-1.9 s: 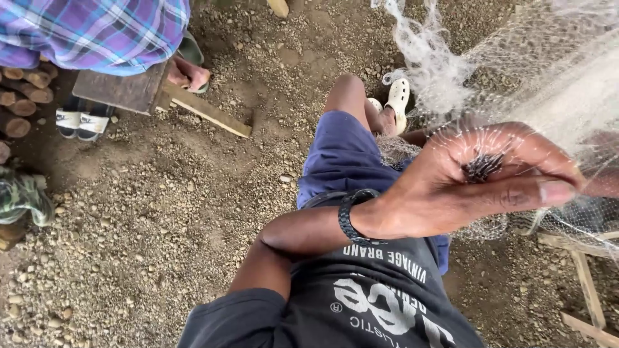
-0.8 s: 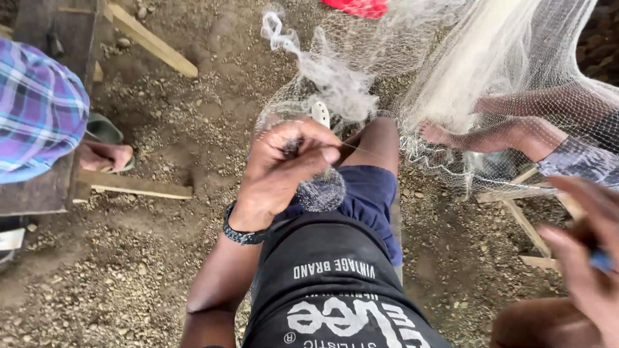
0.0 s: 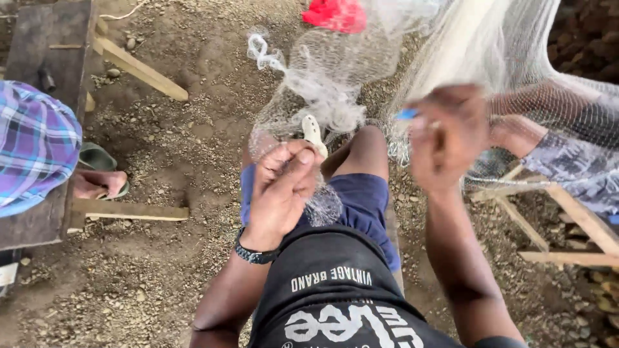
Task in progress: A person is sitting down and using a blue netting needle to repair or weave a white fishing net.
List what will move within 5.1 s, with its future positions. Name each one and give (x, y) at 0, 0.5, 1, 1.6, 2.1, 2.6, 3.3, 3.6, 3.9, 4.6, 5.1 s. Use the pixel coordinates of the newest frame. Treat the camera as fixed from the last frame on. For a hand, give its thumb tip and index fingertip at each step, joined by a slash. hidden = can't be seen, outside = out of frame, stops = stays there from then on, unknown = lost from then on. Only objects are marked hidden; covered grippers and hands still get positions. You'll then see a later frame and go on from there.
blue netting needle: (410, 114) (407, 183) (475, 149) (538, 34) (413, 289) (320, 152) (307, 160) (295, 172) (312, 151) (305, 150) (307, 153)
white fishing net: (309, 108) (315, 115) (277, 116) (296, 110) (288, 116) (288, 116) (293, 114) (297, 113) (289, 114) stops
left hand: (307, 156)/(316, 153) (320, 165)/(328, 157) (288, 159)/(293, 153) (307, 153)/(305, 153) (303, 170)/(301, 166) (270, 159)/(276, 153) (280, 156)/(287, 161) (292, 155)/(297, 157) (277, 153)/(282, 148) (271, 150)/(274, 144) (273, 153)/(274, 146)
right hand: (424, 115)/(411, 105) (388, 188)/(377, 156) (458, 165)/(452, 116) (489, 10)/(494, 13) (404, 286)/(372, 280) (335, 152)/(330, 150) (318, 154)/(317, 152) (319, 167)/(310, 146) (332, 144)/(334, 121) (326, 142)/(326, 123) (329, 145)/(332, 125)

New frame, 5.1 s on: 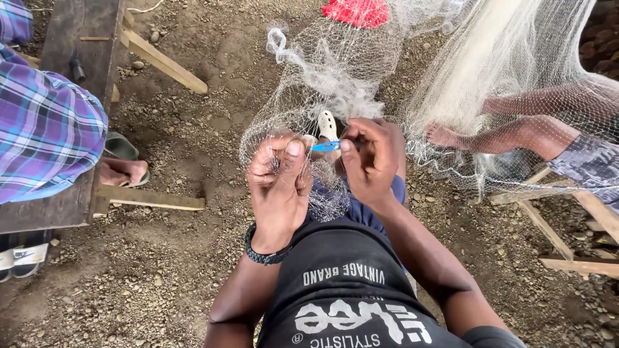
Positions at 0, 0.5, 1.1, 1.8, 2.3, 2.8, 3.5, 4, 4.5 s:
blue netting needle: (328, 147) (330, 146) (455, 221) (323, 305) (319, 153) (317, 166) (466, 194) (462, 321) (525, 243)
white fishing net: (311, 104) (310, 105) (297, 98) (316, 102) (311, 106) (315, 107) (308, 110) (319, 110) (317, 112)
left hand: (295, 145)/(296, 139) (295, 144)/(299, 140) (277, 133)/(276, 132) (301, 157)/(302, 149) (295, 145)/(303, 155) (321, 149)/(324, 143) (310, 171)/(314, 158) (323, 172)/(318, 156) (320, 158)/(319, 149)
right hand: (350, 140)/(355, 119) (352, 139)/(357, 119) (442, 245)/(412, 192) (337, 311)/(285, 262) (332, 145)/(334, 144) (323, 164)/(320, 152) (447, 215)/(442, 183) (440, 308)/(411, 288) (468, 238)/(492, 229)

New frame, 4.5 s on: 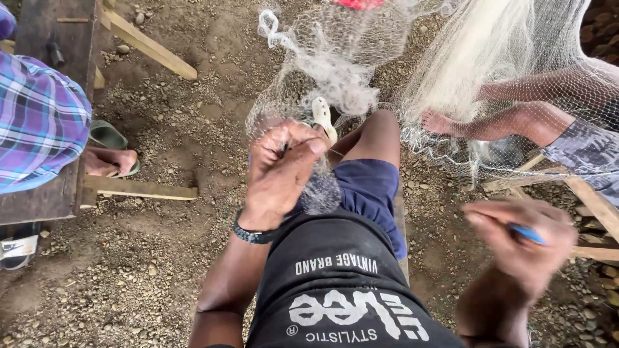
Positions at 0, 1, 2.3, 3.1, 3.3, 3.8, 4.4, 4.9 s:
blue netting needle: (525, 233) (346, 103) (578, 172) (348, 142) (352, 156) (562, 180) (383, 252) (376, 277)
white fishing net: (311, 95) (322, 92) (306, 88) (318, 90) (326, 88) (297, 84) (311, 84) (314, 86)
left hand: (315, 145)/(313, 135) (317, 154)/(313, 142) (317, 148)/(320, 133) (321, 140)/(337, 155) (324, 139)/(337, 156) (293, 119)/(299, 110) (296, 129)/(306, 118) (327, 140)/(324, 125)
right hand: (467, 227)/(492, 219) (351, 104)/(348, 94) (540, 184)/(549, 170) (361, 142)/(356, 136) (375, 158)/(361, 139) (607, 177)/(593, 176) (383, 251)/(356, 233) (380, 281)/(345, 250)

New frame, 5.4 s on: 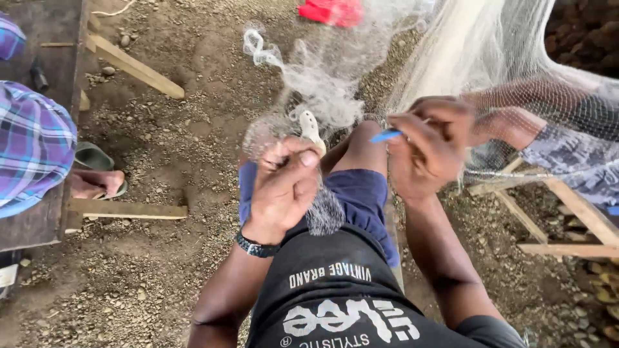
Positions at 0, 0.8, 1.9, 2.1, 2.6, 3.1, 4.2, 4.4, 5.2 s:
blue netting needle: (387, 136) (335, 164) (405, 190) (338, 155) (302, 204) (571, 219) (384, 180) (410, 174) (500, 51)
white fishing net: (309, 106) (313, 107) (293, 111) (297, 108) (297, 107) (280, 112) (298, 109) (293, 107) (294, 106)
left hand: (311, 161)/(312, 152) (321, 168)/(325, 158) (285, 150)/(300, 137) (286, 162)/(298, 153) (311, 180)/(312, 150) (305, 178)/(303, 153) (301, 161)/(309, 161) (300, 163)/(298, 155) (311, 167)/(308, 152)
right hand: (389, 134)/(393, 124) (353, 177)/(344, 172) (407, 200)/(386, 165) (344, 157)/(338, 143) (302, 195)/(300, 182) (515, 196)/(500, 170) (366, 211)/(363, 167) (439, 181)/(423, 168) (438, 33)/(449, 35)

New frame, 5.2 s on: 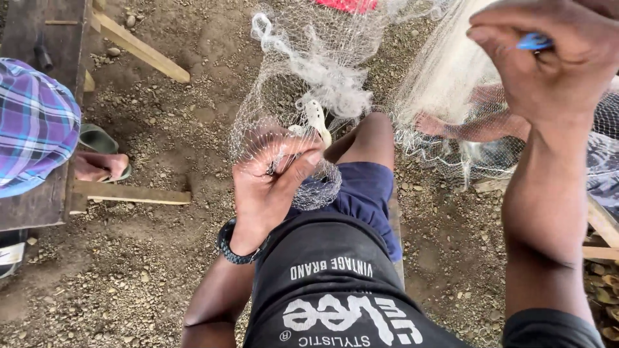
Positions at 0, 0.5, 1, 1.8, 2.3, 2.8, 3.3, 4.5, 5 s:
blue netting needle: (534, 43) (479, 90) (480, 289) (323, 154) (431, 284) (419, 256) (413, 196) (563, 212) (402, 213)
white fishing net: (305, 95) (299, 95) (311, 96) (305, 94) (302, 96) (295, 100) (307, 93) (307, 95) (326, 96)
left hand: (321, 161)/(318, 145) (304, 156)/(296, 138) (324, 177)/(322, 167) (298, 148)/(306, 157) (297, 154)/(303, 147) (312, 170)/(308, 152) (293, 142)/(292, 127) (303, 157)/(302, 144) (312, 156)/(321, 137)
right hand: (466, 20)/(478, 23) (443, 67)/(443, 68) (444, 297)/(403, 277) (336, 153)/(330, 141) (469, 291)/(475, 295) (395, 244)/(389, 228) (417, 198)/(385, 175) outside/(618, 275) (416, 218)/(396, 211)

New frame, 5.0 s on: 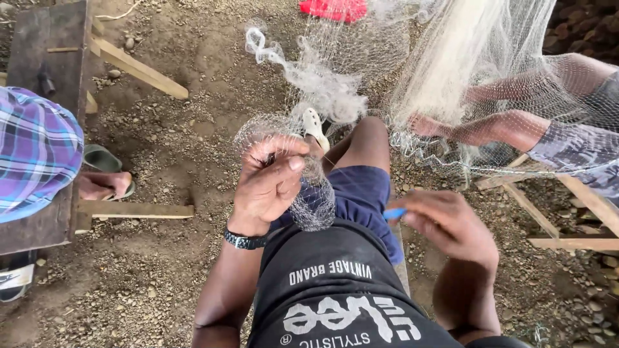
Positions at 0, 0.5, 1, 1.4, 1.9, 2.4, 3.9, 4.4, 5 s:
blue netting needle: (396, 214) (310, 210) (344, 167) (505, 221) (366, 261) (353, 261) (333, 153) (368, 192) (402, 240)
white fishing net: (309, 104) (302, 101) (311, 103) (291, 104) (288, 107) (296, 106) (310, 104) (293, 103) (293, 106)
left hand: (300, 163)/(308, 144) (298, 145)/(303, 146) (304, 149)/(316, 150) (284, 147)/(291, 139) (283, 148)/(296, 140) (291, 153)/(304, 149) (321, 167)/(320, 168) (331, 155)/(325, 147) (303, 156)/(304, 138)
right hand: (410, 218)/(389, 213) (321, 208)/(307, 199) (355, 172)/(346, 140) (524, 231)/(502, 216) (350, 238)/(338, 230) (340, 240)/(328, 233) (345, 151)/(341, 139) (370, 213)/(363, 204) (412, 225)/(400, 225)

